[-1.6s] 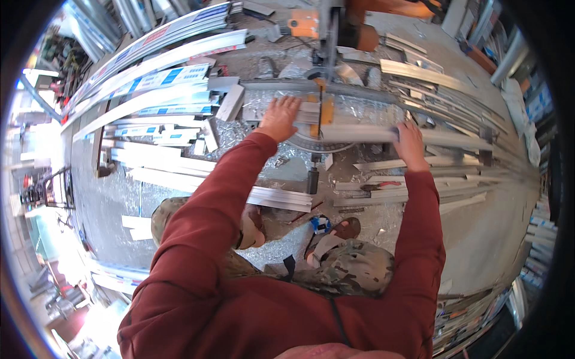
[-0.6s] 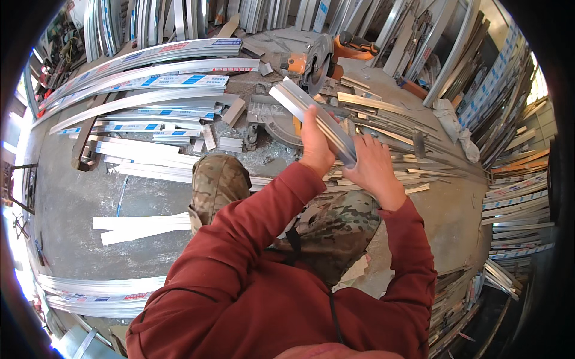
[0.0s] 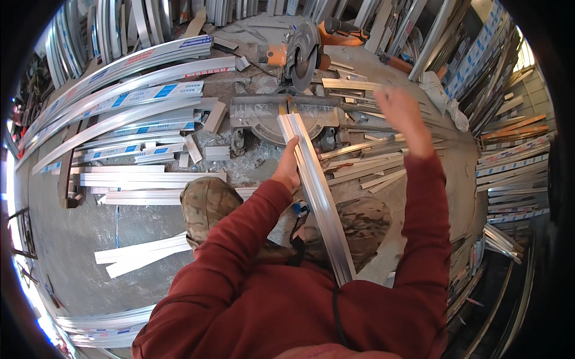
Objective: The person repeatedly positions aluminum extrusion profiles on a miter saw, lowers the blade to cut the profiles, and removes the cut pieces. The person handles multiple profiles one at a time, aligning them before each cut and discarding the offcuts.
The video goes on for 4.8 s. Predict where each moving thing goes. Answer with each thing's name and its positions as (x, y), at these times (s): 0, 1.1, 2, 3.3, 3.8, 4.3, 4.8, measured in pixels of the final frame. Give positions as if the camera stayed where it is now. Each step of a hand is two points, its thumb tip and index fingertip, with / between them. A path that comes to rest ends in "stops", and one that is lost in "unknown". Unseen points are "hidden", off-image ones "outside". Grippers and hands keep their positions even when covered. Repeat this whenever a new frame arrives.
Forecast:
orange miter saw head with blade: (304, 56) (309, 74) (308, 81) stops
left hand: (297, 138)/(317, 150) (314, 151)/(325, 159) (310, 147)/(321, 157) (311, 144)/(320, 151) (318, 149)/(325, 157) stops
right hand: (373, 94)/(381, 102) (332, 57)/(348, 68) (333, 69)/(346, 78) (334, 75)/(346, 81) (333, 74)/(345, 81) (334, 76)/(344, 82) (335, 78)/(340, 78)

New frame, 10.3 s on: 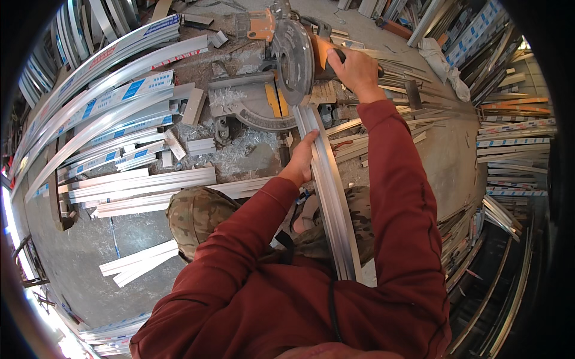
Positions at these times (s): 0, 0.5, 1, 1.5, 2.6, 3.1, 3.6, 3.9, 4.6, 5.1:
grooved aluminum profile: (331, 189) (329, 189) (324, 192) (322, 198) (317, 194) stops
left hand: (314, 130)/(326, 139) (307, 128)/(327, 139) (303, 131)/(313, 142) (311, 149)/(299, 140) (306, 146)/(292, 133) stops
right hand: (328, 51)/(337, 53) (329, 51)/(338, 53) (328, 40)/(343, 45) (327, 41)/(343, 52) (329, 54)/(337, 54) stops

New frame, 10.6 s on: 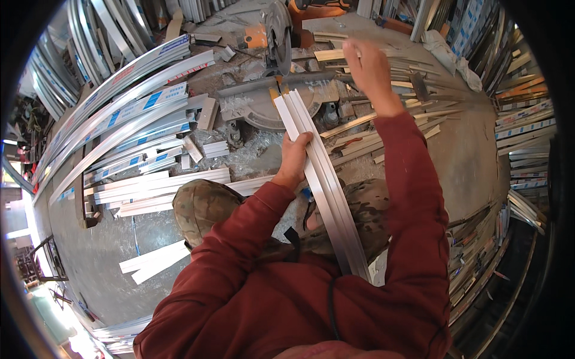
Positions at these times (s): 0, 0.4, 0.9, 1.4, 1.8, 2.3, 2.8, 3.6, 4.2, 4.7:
grooved aluminum profile: (327, 181) (316, 215) (142, 285) (134, 272) (180, 276) (148, 293) stops
long grooved aluminum profile: (172, 201) (172, 201) (172, 201) (172, 201) (172, 201) (172, 201) (200, 183) (273, 149) (282, 127) (349, 102)
left hand: (309, 134)/(306, 129) (301, 135)/(296, 127) (118, 148)/(123, 142) (156, 232)/(155, 228) (193, 263)/(195, 268) (204, 197)/(199, 205) (204, 180)/(205, 178) (122, 169)/(131, 160) (152, 136)/(154, 130) (219, 126)/(221, 126)
right hand: (342, 48)/(347, 49) (333, 157)/(333, 163) (376, 238)/(372, 216) (176, 242)/(165, 225) (193, 242)/(183, 232) (289, 177)/(282, 171) (302, 191)/(301, 189) (405, 131)/(396, 126) (434, 127)/(427, 124) (375, 97)/(372, 99)

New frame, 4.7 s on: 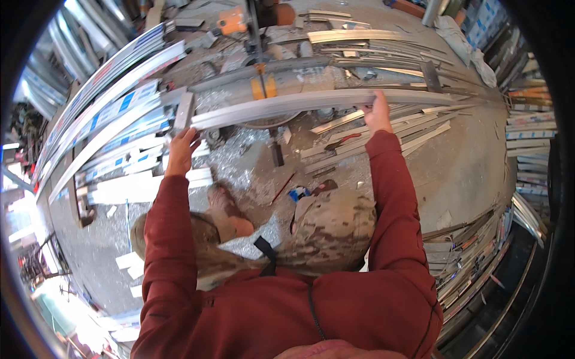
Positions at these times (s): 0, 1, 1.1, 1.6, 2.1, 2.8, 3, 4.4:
long grooved aluminum profile: (337, 98) (334, 68) (335, 68) (307, 72) (307, 69) (309, 70) (313, 67) (319, 67)
left hand: (190, 130)/(194, 129) (213, 96)/(211, 98) (214, 96)/(213, 97) (220, 101)/(219, 98) (224, 98)/(224, 99) (224, 98)/(226, 101) (219, 99)/(222, 102) outside
right hand: (373, 88)/(370, 89) (356, 63)/(358, 70) (357, 64)/(360, 71) (362, 65)/(360, 70) (362, 63)/(360, 68) (361, 65)/(361, 69) (352, 70)/(356, 68) (306, 77)/(328, 61)

